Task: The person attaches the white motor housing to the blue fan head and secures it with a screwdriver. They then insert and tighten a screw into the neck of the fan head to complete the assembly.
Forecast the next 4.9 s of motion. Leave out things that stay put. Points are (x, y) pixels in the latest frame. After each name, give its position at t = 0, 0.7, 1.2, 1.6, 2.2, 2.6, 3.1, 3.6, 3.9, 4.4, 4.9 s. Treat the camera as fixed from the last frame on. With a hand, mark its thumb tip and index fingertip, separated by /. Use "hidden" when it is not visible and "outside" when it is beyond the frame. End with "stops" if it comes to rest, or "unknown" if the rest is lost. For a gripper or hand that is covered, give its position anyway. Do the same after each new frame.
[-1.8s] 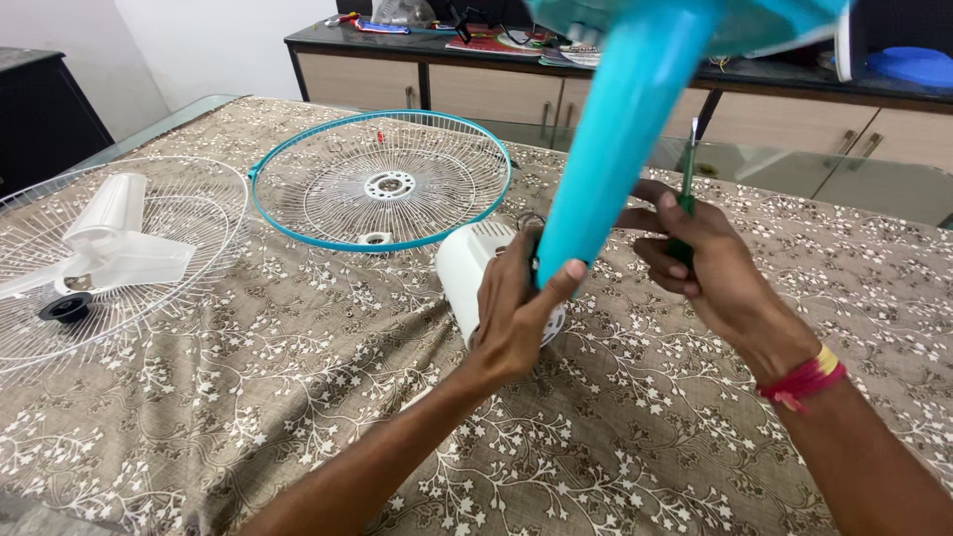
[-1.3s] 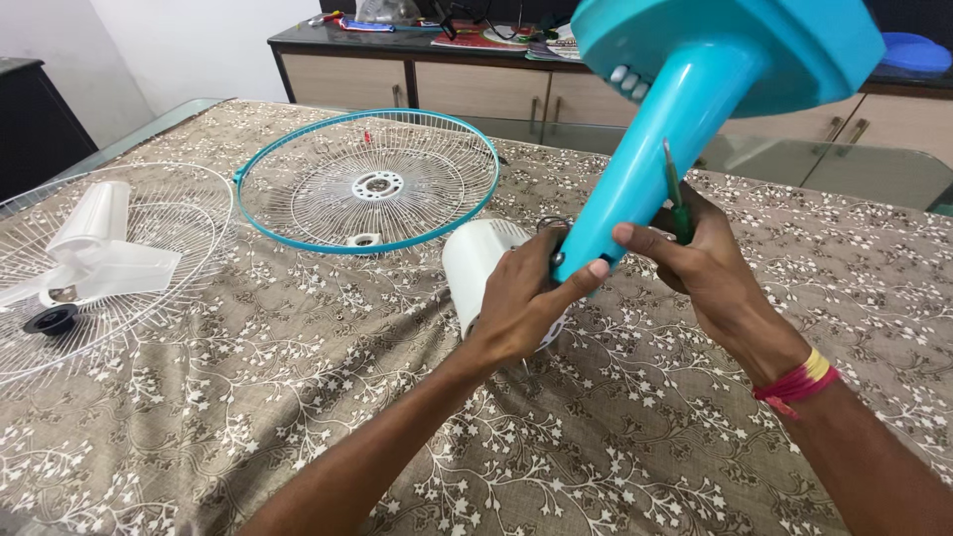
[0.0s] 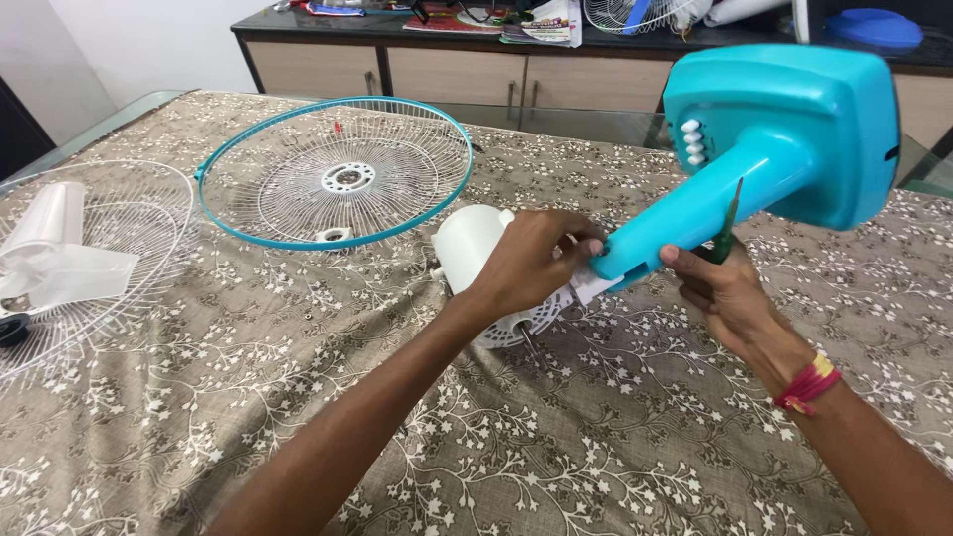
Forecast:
blue fan stand with base: (752, 167) (767, 240) (769, 244) (771, 242) (772, 242) (769, 243) (770, 243) (770, 243) (770, 243) (774, 238) (791, 197)
white fan motor housing: (479, 261) (498, 263) (500, 261) (500, 261) (498, 260) (498, 260) (498, 260) (492, 254) stops
green-handled screwdriver: (727, 231) (694, 299) (679, 303) (688, 302) (689, 301) (683, 304) (649, 321) (652, 347) stops
left hand: (601, 254)/(604, 240) (614, 303)/(630, 271) (613, 305)/(630, 274) (623, 300)/(630, 273) (615, 277)/(628, 247) (622, 234)/(604, 241) (618, 208)/(595, 242) (594, 247)/(570, 254) (579, 252)/(557, 261) (569, 245)/(556, 253) (563, 244)/(550, 254)
right hand: (668, 253)/(682, 248) (677, 274)/(650, 305) (650, 286)/(636, 309) (655, 295)/(647, 308) (656, 293)/(652, 307) (652, 300)/(646, 314) (631, 343)/(626, 321) (654, 358)/(630, 329) (675, 362)/(657, 328) (661, 297)/(635, 251) (719, 283)/(662, 251)

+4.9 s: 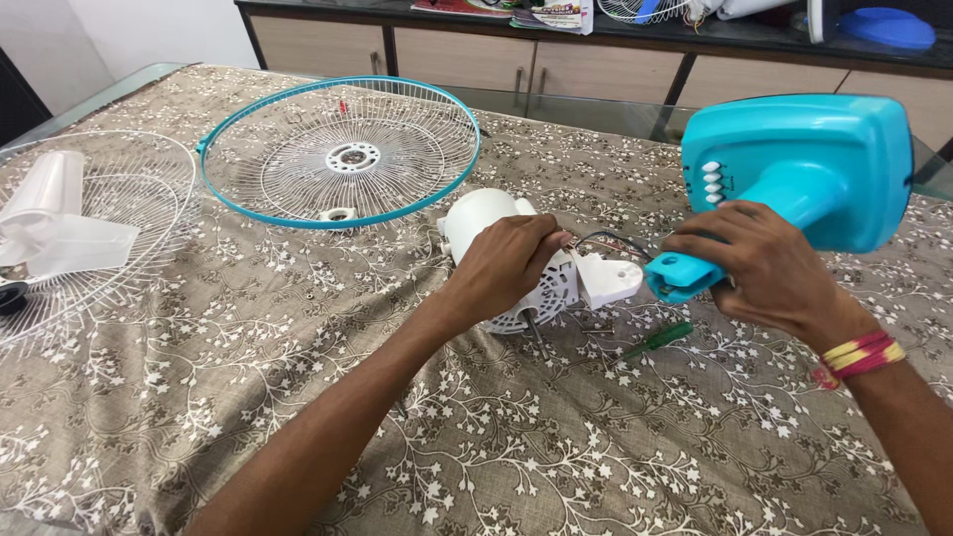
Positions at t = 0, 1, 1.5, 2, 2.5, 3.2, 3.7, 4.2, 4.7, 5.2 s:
blue fan stand with base: (797, 194) (757, 175) (771, 211) (832, 207) (865, 218) (781, 176) (771, 175) (774, 207) (843, 212) (769, 221)
white fan motor housing: (491, 238) (486, 239) (484, 238) (490, 238) (487, 239) (501, 271) stops
left hand: (565, 235)/(552, 245) (560, 238)/(545, 246) (563, 234)/(548, 244) (567, 235)/(551, 246) (566, 238)/(549, 251) (574, 230)/(564, 248) (576, 226)/(571, 250) (577, 230)/(570, 251) (581, 218)/(565, 251) (586, 218)/(571, 252)
right hand: (720, 279)/(664, 245) (670, 275)/(601, 231) (663, 272)/(620, 227) (682, 261)/(663, 214) (702, 216)/(682, 199) (668, 254)/(623, 219) (668, 258)/(629, 210) (659, 278)/(619, 226) (680, 281)/(640, 224) (674, 296)/(631, 244)

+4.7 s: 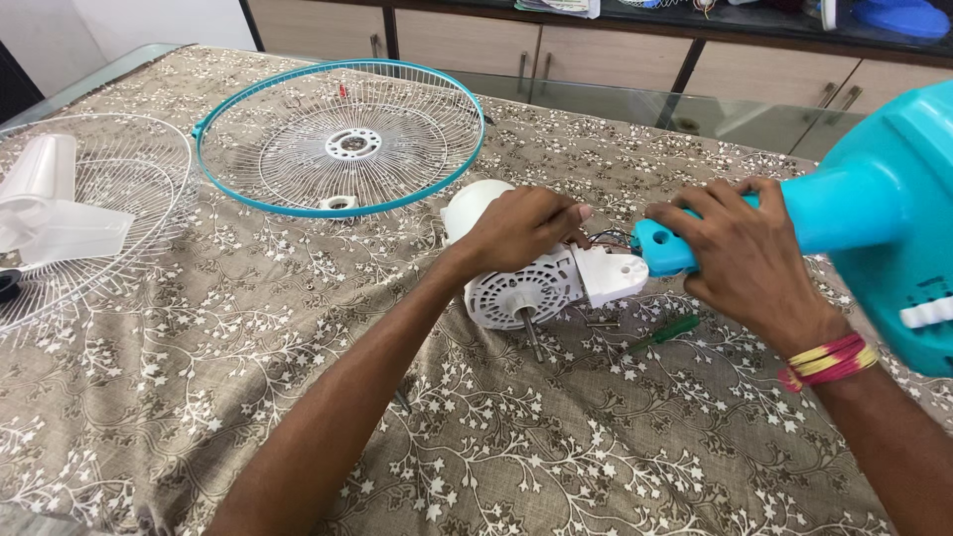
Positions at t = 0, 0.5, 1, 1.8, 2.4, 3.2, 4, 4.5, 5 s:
blue fan stand with base: (864, 205) (784, 214) (803, 197) (812, 198) (793, 191) (785, 207) (825, 264) (817, 260) (815, 263)
white fan motor housing: (506, 265) (504, 267) (525, 259) (522, 257) (526, 257) (526, 259) (520, 258) (516, 259) (501, 242)
left hand: (589, 208)/(571, 242) (595, 208)/(577, 243) (633, 189)/(605, 208) (628, 188)/(601, 224) (621, 210)/(605, 232) (636, 222)/(609, 248) (633, 217)/(606, 245) (630, 193)/(610, 210) (613, 269)/(622, 259)
right hand: (689, 275)/(650, 215) (682, 289)/(639, 236) (676, 235)/(647, 184) (685, 226)/(653, 176) (683, 274)/(635, 219) (693, 290)/(653, 241) (674, 312)/(647, 251) (665, 304)/(647, 254) (654, 304)/(643, 252)

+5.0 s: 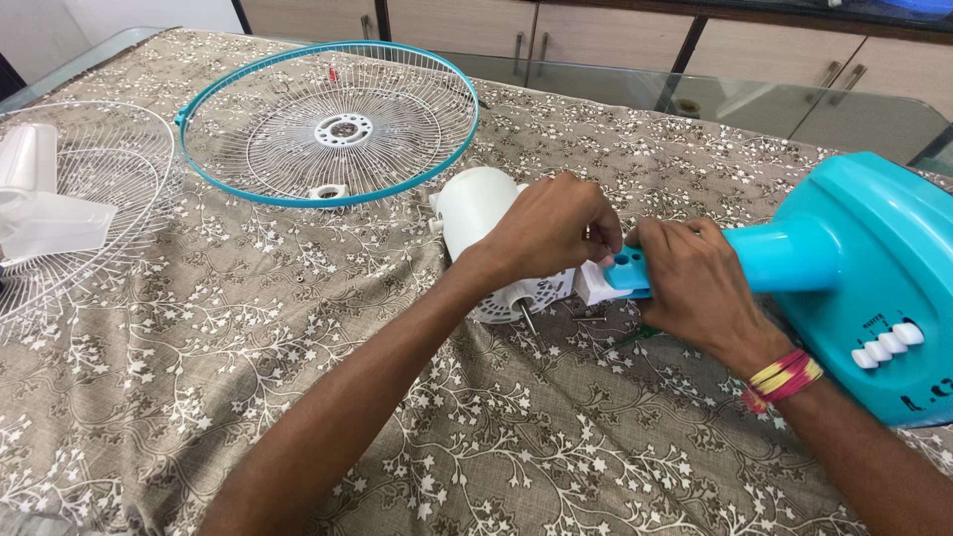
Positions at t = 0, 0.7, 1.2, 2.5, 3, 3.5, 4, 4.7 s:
blue fan stand with base: (812, 253) (813, 216) (809, 203) (785, 196) (783, 195) (760, 196) stops
white fan motor housing: (491, 231) (466, 246) (458, 263) (451, 257) (442, 258) (444, 255) (440, 260) (436, 261)
left hand: (606, 259)/(615, 248) (604, 292)/(599, 277) (606, 286)/(599, 279) (570, 271)/(560, 250) (569, 278)/(559, 249) (566, 282)/(558, 253) (570, 283)/(561, 258) (564, 280)/(560, 281)
right hand: (647, 294)/(637, 241) (643, 251)/(632, 246) (636, 260)/(631, 251) (594, 293)/(598, 239) (589, 296)/(592, 234) (584, 312)/(589, 245) (576, 322)/(584, 248) (573, 312)/(599, 242)

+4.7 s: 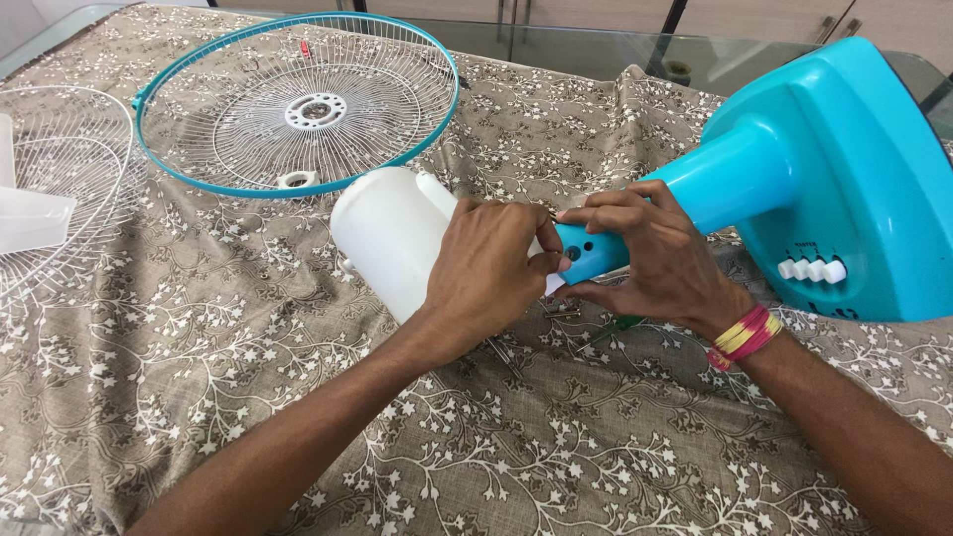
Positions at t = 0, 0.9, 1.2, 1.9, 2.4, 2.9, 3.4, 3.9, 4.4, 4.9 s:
blue fan stand with base: (759, 168) (729, 166) (729, 166) (726, 168) (729, 171) (725, 172) (721, 170) stops
white fan motor housing: (405, 250) (411, 251) (411, 252) (407, 251) (411, 250) (408, 253) (418, 265) stops
left hand: (549, 264)/(544, 265) (545, 247)/(537, 246) (545, 248)/(537, 244) (549, 230)/(552, 214) (562, 239)/(581, 224) (552, 246)/(568, 235) (545, 203)/(545, 192) (542, 215)/(562, 214) (557, 206)/(555, 226) (589, 202)/(564, 228)
right hand: (558, 297)/(583, 224) (675, 207)/(683, 236) (660, 226)/(639, 255) (605, 231)/(586, 230) (604, 233)/(581, 229) (603, 233)/(583, 231) (601, 232)/(586, 231) (601, 236)/(584, 235) (600, 236)/(586, 232) (609, 225)/(580, 263)

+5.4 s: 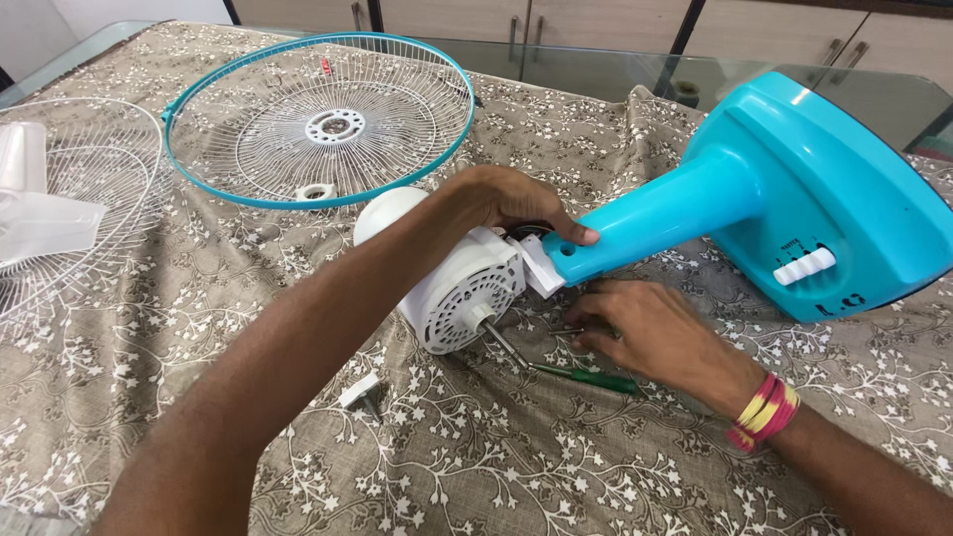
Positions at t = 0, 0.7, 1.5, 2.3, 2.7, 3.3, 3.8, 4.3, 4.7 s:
blue fan stand with base: (727, 189) (734, 187) (727, 185) (721, 186) (724, 188) (754, 147) (762, 164) stops
green-handled screwdriver: (587, 377) (587, 377) (587, 377) (577, 358) (577, 353) (628, 192) (581, 193) (580, 192) (570, 193)
metal screw: (566, 332) (578, 217) (569, 247) stops
left hand: (592, 245)/(565, 250) (577, 237)/(572, 244) (584, 205)/(570, 237) (595, 203)/(569, 226) (595, 240)/(564, 252) (593, 232)/(567, 251) (591, 231)/(575, 247) (587, 233)/(579, 245) (589, 230)/(566, 243)
right hand: (582, 343)/(574, 320) (585, 232)/(576, 203) (580, 260)/(580, 241) (612, 395)/(595, 357) (633, 360)/(619, 342) (661, 159)/(639, 135) (607, 176)/(588, 145) (575, 194)/(584, 153) (596, 197)/(571, 150)

